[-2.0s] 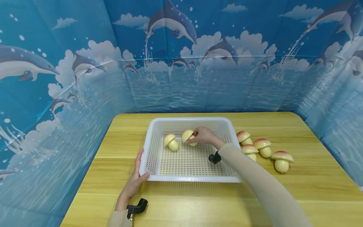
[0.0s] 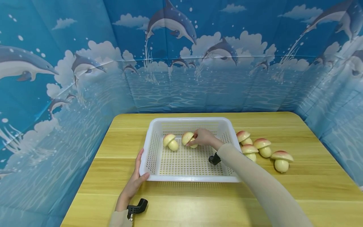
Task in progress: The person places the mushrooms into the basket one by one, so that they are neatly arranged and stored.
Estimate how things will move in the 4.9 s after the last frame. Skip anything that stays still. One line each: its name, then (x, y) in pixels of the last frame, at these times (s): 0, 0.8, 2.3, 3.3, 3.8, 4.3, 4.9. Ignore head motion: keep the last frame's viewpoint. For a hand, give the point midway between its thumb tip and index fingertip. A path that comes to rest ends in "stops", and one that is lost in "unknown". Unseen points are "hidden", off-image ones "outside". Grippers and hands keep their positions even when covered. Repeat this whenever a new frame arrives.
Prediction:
right hand: (197, 143) (198, 143) (203, 138) (230, 118) (248, 125) (254, 138) (259, 147)

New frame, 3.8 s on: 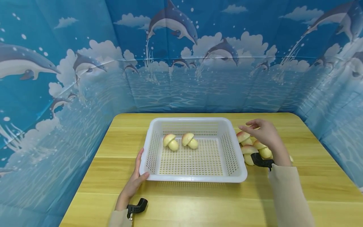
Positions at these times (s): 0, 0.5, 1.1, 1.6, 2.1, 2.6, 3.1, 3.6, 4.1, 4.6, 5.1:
right hand: (248, 126) (254, 139) (259, 147) (261, 154) (258, 158) (256, 160) (255, 160) (256, 159) (256, 161) (257, 160) (261, 154)

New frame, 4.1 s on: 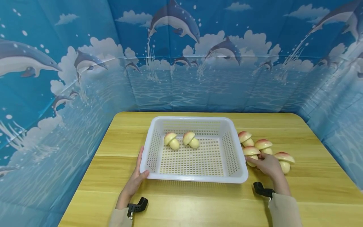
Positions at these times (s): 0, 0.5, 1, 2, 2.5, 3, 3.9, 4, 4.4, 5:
cream mushroom with reddish cap: (251, 154) (253, 153) (254, 149) (251, 134) (244, 127) (236, 122) (224, 118) (222, 118) (217, 119) (212, 124)
right hand: (257, 161) (259, 160) (262, 154) (258, 142) (253, 134) (243, 131) (231, 126) (230, 126) (224, 126) (220, 130)

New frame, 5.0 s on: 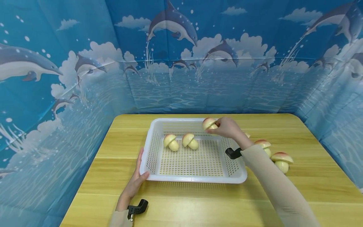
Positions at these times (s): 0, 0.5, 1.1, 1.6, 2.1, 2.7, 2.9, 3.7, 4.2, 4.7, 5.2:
cream mushroom with reddish cap: (210, 125) (207, 129) (206, 133) (206, 135) (205, 137) (205, 138) (205, 138) (206, 138) stops
right hand: (218, 131) (215, 134) (214, 137) (214, 140) (213, 141) (212, 142) (212, 142) (213, 143) (213, 143) stops

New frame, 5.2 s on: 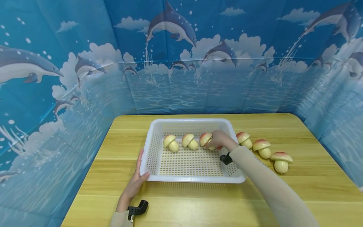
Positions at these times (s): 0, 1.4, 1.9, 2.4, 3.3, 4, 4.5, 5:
right hand: (214, 145) (215, 145) (220, 136) (243, 125) (252, 139) (249, 144) (247, 141) (246, 140)

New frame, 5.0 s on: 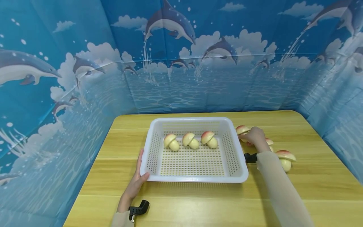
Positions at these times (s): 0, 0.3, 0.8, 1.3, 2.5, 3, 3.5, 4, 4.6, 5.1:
cream mushroom with reddish cap: (243, 132) (242, 131) (243, 130) (245, 124) (231, 111) (220, 110) (211, 111) (199, 115) (182, 124) (174, 137)
right hand: (248, 139) (247, 139) (246, 137) (251, 130) (235, 119) (224, 118) (214, 119) (204, 122) (189, 131) (183, 143)

